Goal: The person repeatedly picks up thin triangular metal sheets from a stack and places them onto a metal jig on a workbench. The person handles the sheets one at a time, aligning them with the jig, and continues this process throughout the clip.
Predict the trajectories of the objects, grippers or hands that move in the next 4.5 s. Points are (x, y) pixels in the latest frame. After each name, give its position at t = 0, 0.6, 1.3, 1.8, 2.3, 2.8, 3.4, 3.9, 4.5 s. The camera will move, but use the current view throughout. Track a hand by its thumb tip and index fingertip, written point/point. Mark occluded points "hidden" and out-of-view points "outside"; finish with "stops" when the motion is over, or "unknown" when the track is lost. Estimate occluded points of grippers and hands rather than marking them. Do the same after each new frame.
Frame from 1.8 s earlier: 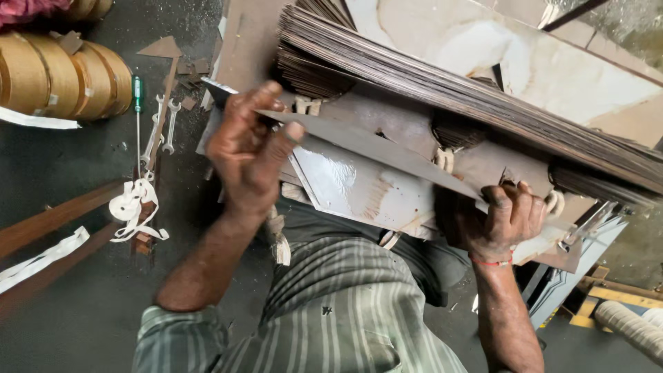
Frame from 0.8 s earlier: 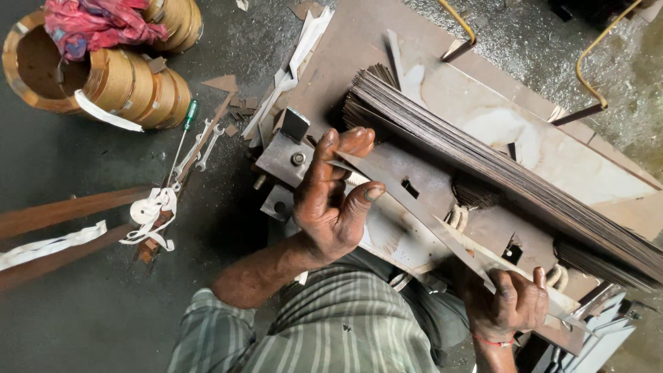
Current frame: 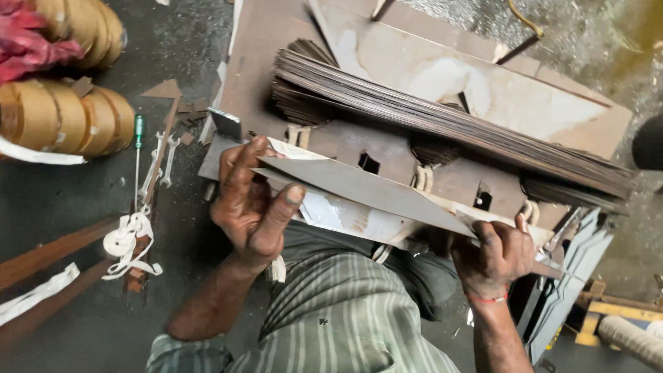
grey notched metal sheet: (425, 210) (437, 201) (428, 225) (446, 202) (408, 162) (377, 108) (365, 87) (361, 87) (341, 94)
left hand: (292, 190)/(260, 140) (273, 160)/(262, 142) (257, 191)/(247, 178) (244, 174)/(249, 165) (281, 153)/(284, 143) (262, 142)/(239, 63) (260, 156)/(245, 61) (270, 140)/(250, 122) (272, 139)/(233, 123)
right hand: (465, 226)/(478, 222) (442, 215)/(463, 203) (448, 238)/(451, 230) (458, 227)/(464, 204) (386, 169)/(383, 151) (371, 109)/(357, 85) (354, 96)/(342, 68) (355, 95)/(344, 73) (359, 104)/(342, 78)

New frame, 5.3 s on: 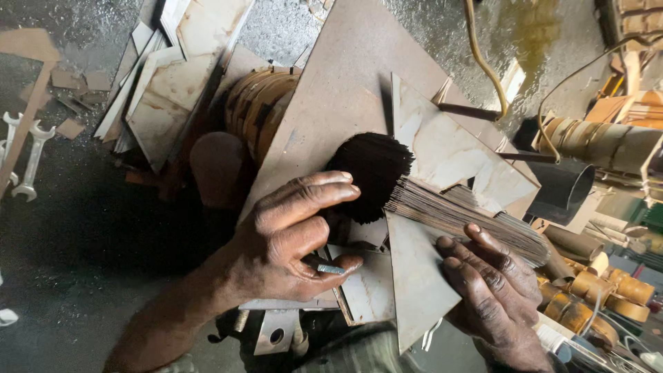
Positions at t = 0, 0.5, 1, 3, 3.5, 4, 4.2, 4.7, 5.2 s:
grey notched metal sheet: (435, 259) (455, 249) (454, 259) (437, 258) (445, 258) (466, 253) (481, 257) (485, 257) (471, 253)
left hand: (355, 260)/(307, 251) (364, 287)/(371, 181) (420, 263)/(384, 186) unknown
right hand: (442, 253)/(449, 250) (444, 242)/(466, 227) (460, 256)/(495, 258) (466, 268)/(504, 278) (469, 263)/(503, 277) (472, 258)/(510, 256) (483, 252)/(523, 250) unknown

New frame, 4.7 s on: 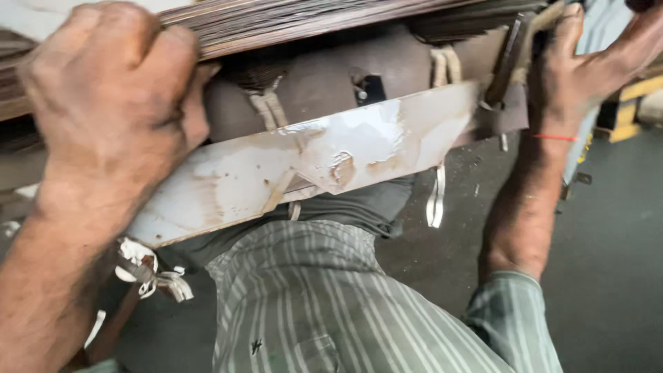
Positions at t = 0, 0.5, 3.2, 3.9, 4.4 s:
grey notched metal sheet: (269, 50) (260, 59) (239, 56) (255, 71) (238, 62)
left hand: (174, 94)/(163, 82) (185, 72)/(181, 36) outside (60, 148)/outside (51, 125)/(14, 120)

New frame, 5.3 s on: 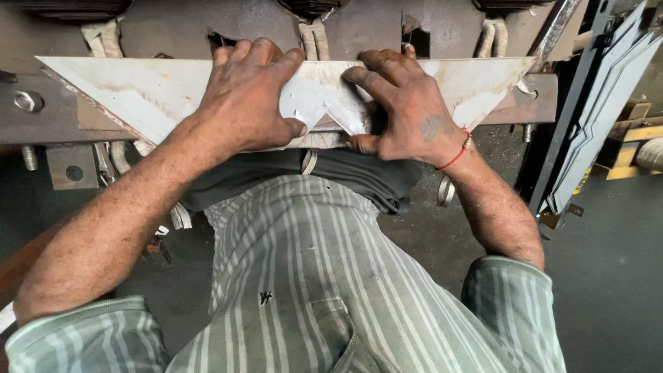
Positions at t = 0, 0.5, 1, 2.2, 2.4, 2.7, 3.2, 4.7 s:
notched metal sheet with a rust spot: (323, 86) (322, 86) (347, 113) outside outside outside outside outside
left hand: (298, 131)/(296, 54) (305, 129)/(299, 49) (315, 116)/(322, 68) outside outside outside outside outside
right hand: (358, 143)/(352, 73) (353, 141)/(350, 67) (371, 154)/(396, 103) outside outside outside outside outside

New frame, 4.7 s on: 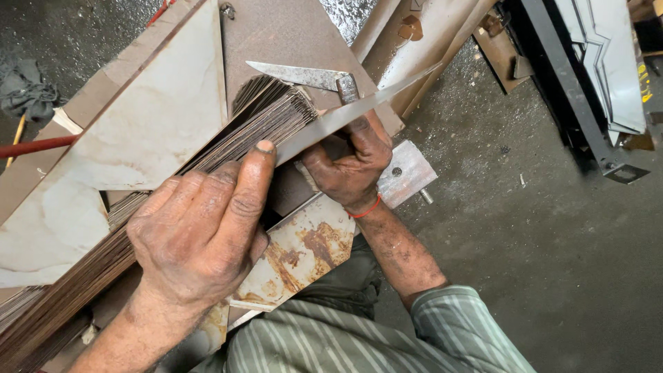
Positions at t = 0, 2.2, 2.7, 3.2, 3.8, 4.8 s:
notched metal sheet with a rust spot: (243, 176) hidden (123, 280) (127, 270) (156, 257) hidden
left hand: (267, 201)/(262, 141) (80, 329)/(84, 318) (81, 319)/(65, 303) (79, 319)/(69, 323) (100, 309)/(91, 315) (238, 320)/(191, 282)

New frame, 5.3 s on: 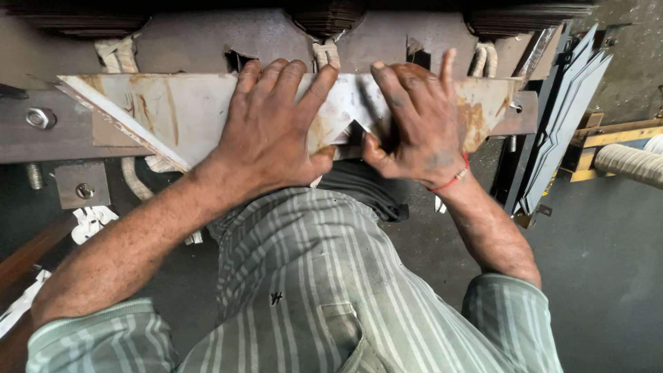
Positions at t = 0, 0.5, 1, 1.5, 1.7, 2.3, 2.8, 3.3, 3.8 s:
rust-mottled notched metal sheet: (347, 102) (305, 72) (219, 52) outside outside outside outside outside outside
left hand: (319, 150)/(325, 72) (47, 66)/(21, 47) (0, 82)/outside outside outside outside outside outside outside
right hand: (366, 134)/(377, 67) (383, 77)/(404, 52) (273, 73)/(244, 40) outside outside outside outside outside outside

